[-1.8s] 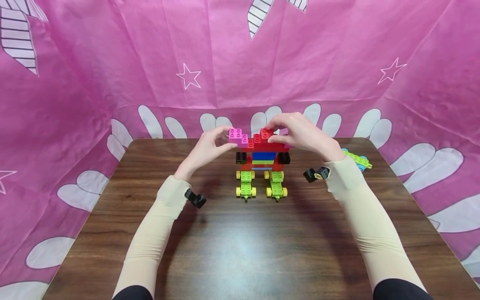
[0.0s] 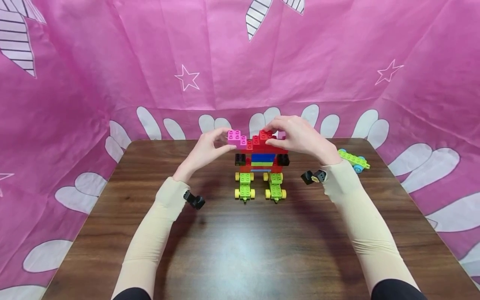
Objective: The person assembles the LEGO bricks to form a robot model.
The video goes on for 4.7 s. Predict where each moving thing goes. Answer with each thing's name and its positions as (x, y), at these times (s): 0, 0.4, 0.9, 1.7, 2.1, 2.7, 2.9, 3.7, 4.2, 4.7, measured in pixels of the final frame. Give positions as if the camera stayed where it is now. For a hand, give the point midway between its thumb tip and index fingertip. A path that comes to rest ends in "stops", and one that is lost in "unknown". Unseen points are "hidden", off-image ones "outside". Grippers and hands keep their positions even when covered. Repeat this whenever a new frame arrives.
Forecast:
small lime green square brick: hidden hidden hidden hidden hidden (189, 168) (189, 168) (189, 166) (188, 165) (193, 146)
left hand: (239, 140) (239, 140) (239, 140) (239, 140) (231, 144) (200, 155) (192, 160) (190, 166) (189, 164) (194, 146)

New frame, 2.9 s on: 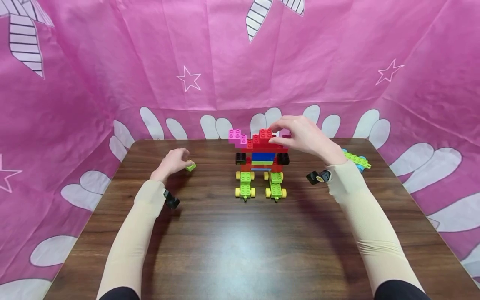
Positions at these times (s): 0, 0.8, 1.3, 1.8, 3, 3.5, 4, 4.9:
small lime green square brick: (191, 167) (190, 165) (190, 164) (195, 145) (249, 121) (264, 128) stops
left hand: (194, 159) (192, 165) (190, 164) (195, 146) (252, 122) (268, 128) stops

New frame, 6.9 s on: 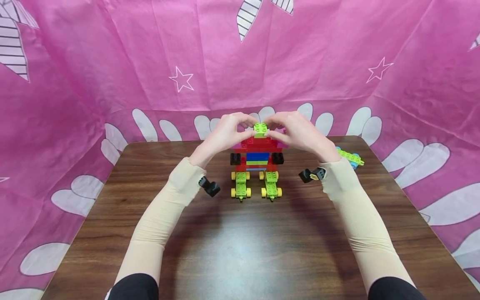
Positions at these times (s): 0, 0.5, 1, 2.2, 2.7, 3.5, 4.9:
lime green car base with blue wheels: (349, 157) (349, 157) (349, 157) (343, 157) (339, 159) (336, 172) (340, 136)
left hand: (262, 127) (262, 128) (259, 128) (238, 135) (235, 135) (236, 136) (234, 140)
right hand: (269, 131) (269, 132) (271, 131) (344, 149) (346, 160) (346, 174) (349, 136)

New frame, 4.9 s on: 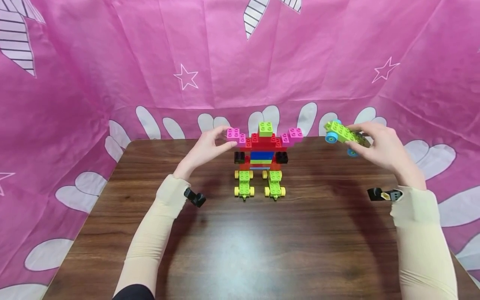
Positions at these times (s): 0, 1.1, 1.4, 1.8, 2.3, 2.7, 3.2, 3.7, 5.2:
lime green car base with blue wheels: (347, 136) (294, 120) (283, 120) (275, 120) (268, 121) stops
right hand: (355, 136) (302, 120) (290, 121) (280, 120) (274, 121) (272, 122) stops

